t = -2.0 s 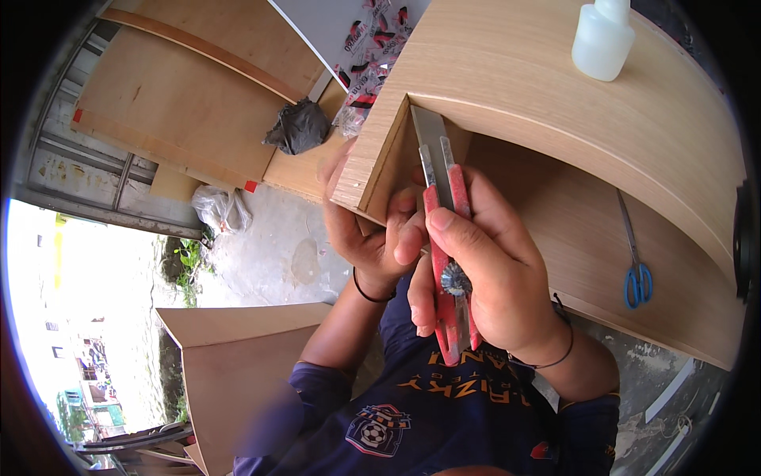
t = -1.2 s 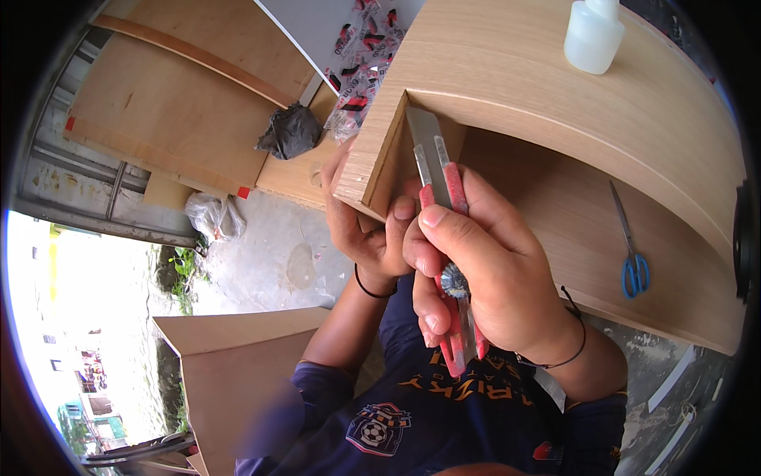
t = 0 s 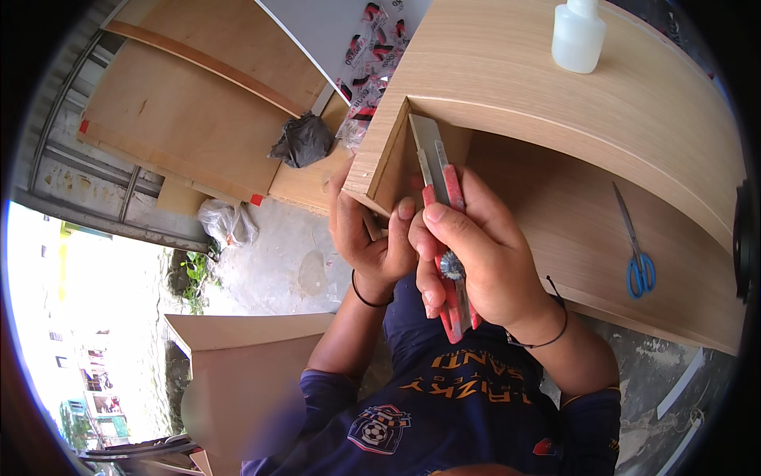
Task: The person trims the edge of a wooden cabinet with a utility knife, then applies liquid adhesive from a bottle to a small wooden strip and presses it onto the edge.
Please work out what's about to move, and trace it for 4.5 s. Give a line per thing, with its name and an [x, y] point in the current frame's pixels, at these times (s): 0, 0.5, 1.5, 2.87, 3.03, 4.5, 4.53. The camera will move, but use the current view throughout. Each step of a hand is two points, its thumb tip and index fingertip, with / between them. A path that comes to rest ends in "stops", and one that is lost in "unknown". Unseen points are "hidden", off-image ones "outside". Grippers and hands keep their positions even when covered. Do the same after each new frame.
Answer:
left hand: [403, 199]/[371, 167] [403, 201]/[372, 168] [397, 201]/[371, 168] [388, 201]/[361, 165] [389, 201]/[363, 166] [379, 205]/[362, 167] [380, 206]/[362, 169]
right hand: [433, 201]/[430, 217] [432, 203]/[423, 212] [442, 194]/[420, 206] [423, 200]/[413, 204] [423, 201]/[413, 205] [424, 188]/[411, 192] [425, 193]/[416, 195]

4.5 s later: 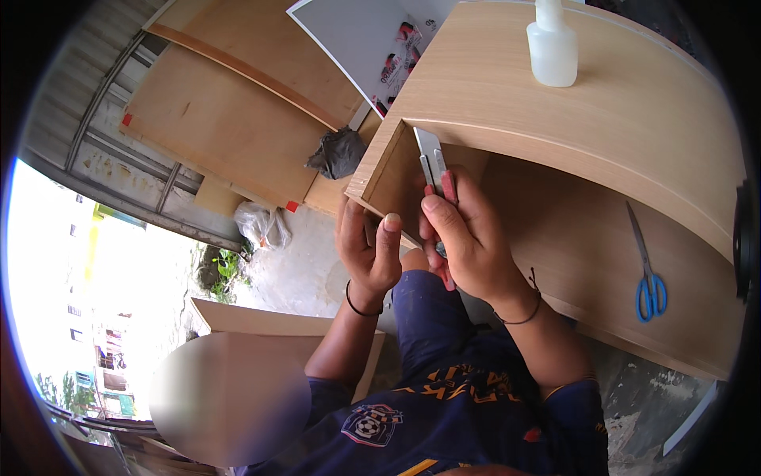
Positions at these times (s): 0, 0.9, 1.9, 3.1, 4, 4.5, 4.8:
left hand: [389, 213]/[378, 181] [412, 171]/[372, 134] [412, 166]/[368, 136] [417, 171]/[371, 138] [396, 200]/[375, 165] [388, 157]/[361, 144] [377, 191]/[346, 161]
right hand: [426, 202]/[420, 204] [431, 222]/[438, 162] [438, 217]/[442, 158] [447, 217]/[443, 162] [487, 299]/[486, 275] [512, 314]/[507, 292] [511, 302]/[502, 290]

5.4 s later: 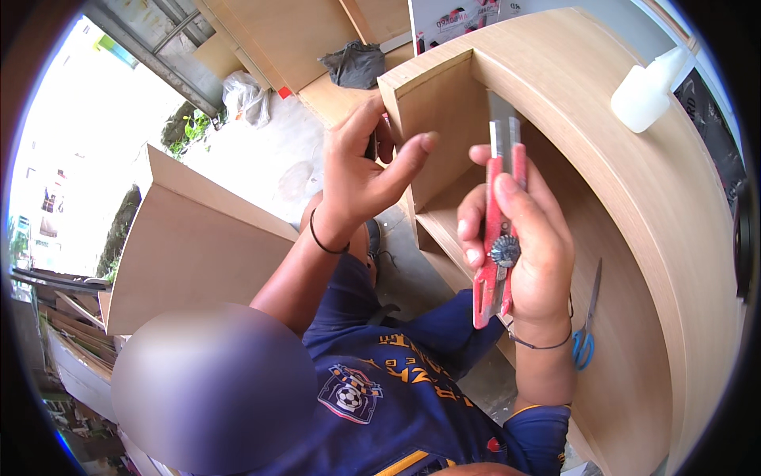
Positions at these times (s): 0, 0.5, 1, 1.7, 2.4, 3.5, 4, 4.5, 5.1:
left hand: [434, 140]/[409, 106] [445, 126]/[426, 95] [446, 132]/[423, 97] [444, 135]/[426, 97] [439, 128]/[424, 99] [439, 129]/[421, 98] [438, 128]/[421, 101] [430, 83]/[404, 67] [421, 78]/[404, 60]
right hand: [509, 172]/[473, 154] [459, 141]/[431, 134] [442, 146]/[415, 145] [416, 156]/[393, 162] [395, 163]/[372, 165] [422, 147]/[396, 151] [392, 165]/[369, 166] [495, 172]/[486, 150] [482, 200]/[483, 178]

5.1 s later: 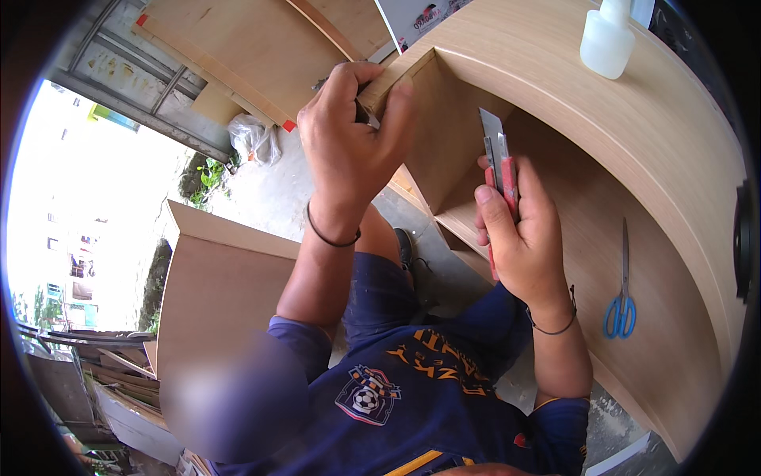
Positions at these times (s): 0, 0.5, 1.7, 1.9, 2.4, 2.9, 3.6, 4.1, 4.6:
left hand: [397, 88]/[378, 76] [425, 134]/[413, 111] [409, 241]/[417, 228] [436, 276]/[451, 274] [450, 274]/[461, 274] [457, 289]/[462, 288] [447, 282]/[461, 242] [436, 252]/[454, 228] [438, 243]/[460, 225]
right hand: [483, 188]/[481, 167] [487, 133]/[468, 78] [470, 313]/[474, 255] [455, 337]/[452, 256] [467, 276]/[467, 242] [463, 287]/[457, 263] [452, 275]/[459, 256] [441, 277]/[457, 272] [447, 276]/[460, 258]

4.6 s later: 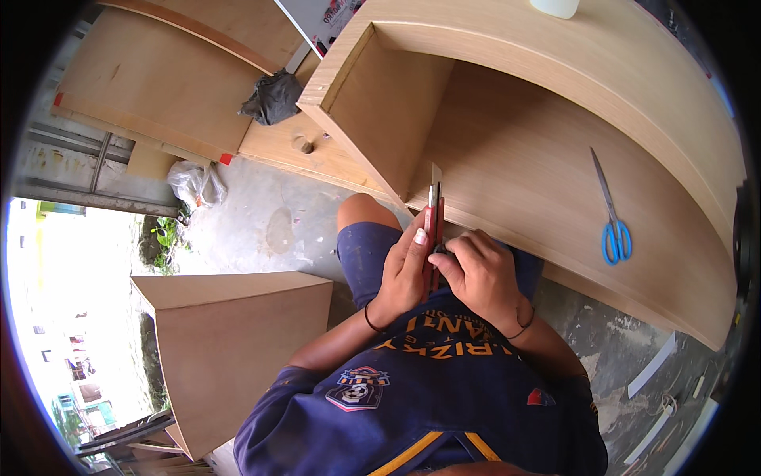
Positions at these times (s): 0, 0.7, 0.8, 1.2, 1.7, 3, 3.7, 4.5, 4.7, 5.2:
left hand: [416, 230]/[431, 205] [413, 226]/[425, 203] [413, 224]/[427, 202] [428, 235]/[450, 210] [418, 233]/[430, 220] [347, 154]/[322, 122] [387, 148]/[371, 117] stops
right hand: [436, 260]/[443, 238] [432, 263]/[432, 239] [432, 256]/[438, 237] [454, 215]/[442, 204] [486, 162]/[471, 152] [476, 100]/[454, 66] [447, 65]/[416, 33] [455, 64]/[424, 36] [445, 66]/[408, 37] [451, 63]/[415, 34]

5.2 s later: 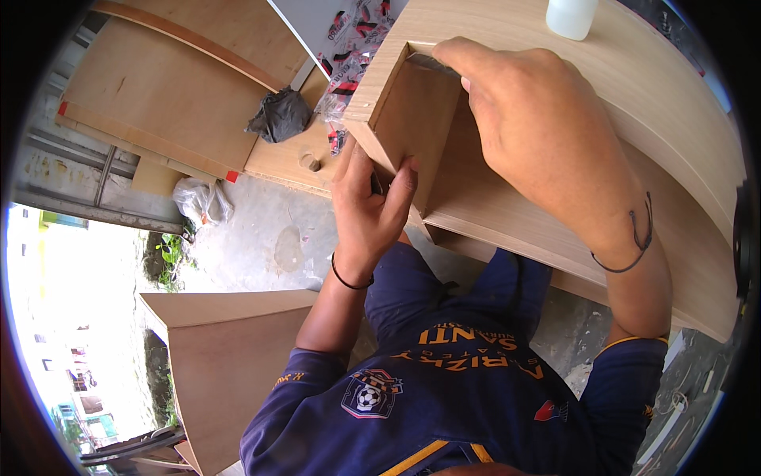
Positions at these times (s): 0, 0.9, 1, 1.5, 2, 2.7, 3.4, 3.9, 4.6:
right hand: [479, 85]/[445, 55] [481, 79]/[451, 53] [487, 80]/[456, 52] [484, 76]/[453, 48] [485, 80]/[448, 48] [486, 72]/[456, 48] [487, 70]/[463, 48] [483, 74]/[455, 51] [473, 76]/[459, 59]

